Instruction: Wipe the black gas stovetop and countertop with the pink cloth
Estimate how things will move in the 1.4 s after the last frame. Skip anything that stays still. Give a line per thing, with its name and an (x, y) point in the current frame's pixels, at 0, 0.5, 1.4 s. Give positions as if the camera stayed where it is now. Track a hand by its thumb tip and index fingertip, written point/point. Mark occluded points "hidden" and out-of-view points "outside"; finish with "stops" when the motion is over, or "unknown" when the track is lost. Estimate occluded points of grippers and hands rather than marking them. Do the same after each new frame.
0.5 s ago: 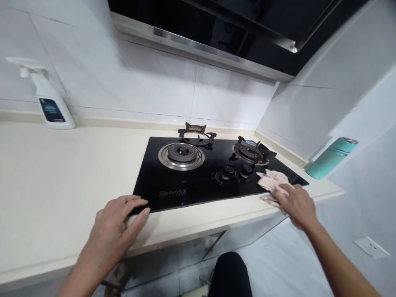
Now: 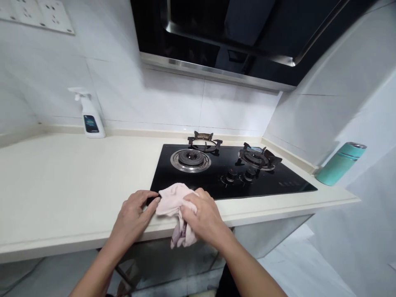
pink cloth: (178, 208) (206, 201) (174, 207)
left hand: (158, 199)/(159, 198) (163, 200)/(166, 193) (174, 216)/(177, 205)
right hand: (185, 207)/(184, 204) (221, 192)/(220, 195) (238, 195)/(237, 191)

